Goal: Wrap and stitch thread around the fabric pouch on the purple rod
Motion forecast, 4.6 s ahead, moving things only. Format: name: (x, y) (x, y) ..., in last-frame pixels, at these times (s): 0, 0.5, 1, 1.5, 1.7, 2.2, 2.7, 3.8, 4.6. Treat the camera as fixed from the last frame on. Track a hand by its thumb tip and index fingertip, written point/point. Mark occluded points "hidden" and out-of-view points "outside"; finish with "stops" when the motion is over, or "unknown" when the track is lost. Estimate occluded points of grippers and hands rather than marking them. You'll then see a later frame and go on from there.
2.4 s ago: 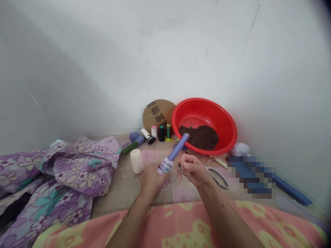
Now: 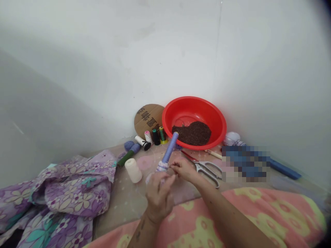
left hand: (166, 188)/(172, 177) (162, 175)/(156, 166) (162, 177)/(158, 168) stops
right hand: (171, 167)/(172, 171) (168, 173)/(168, 176) (169, 176)/(164, 176) (169, 177)/(164, 176) (169, 177)/(164, 176) (169, 177)/(163, 176) (168, 179)/(166, 182) (164, 176)/(165, 178) (167, 178)/(163, 178)

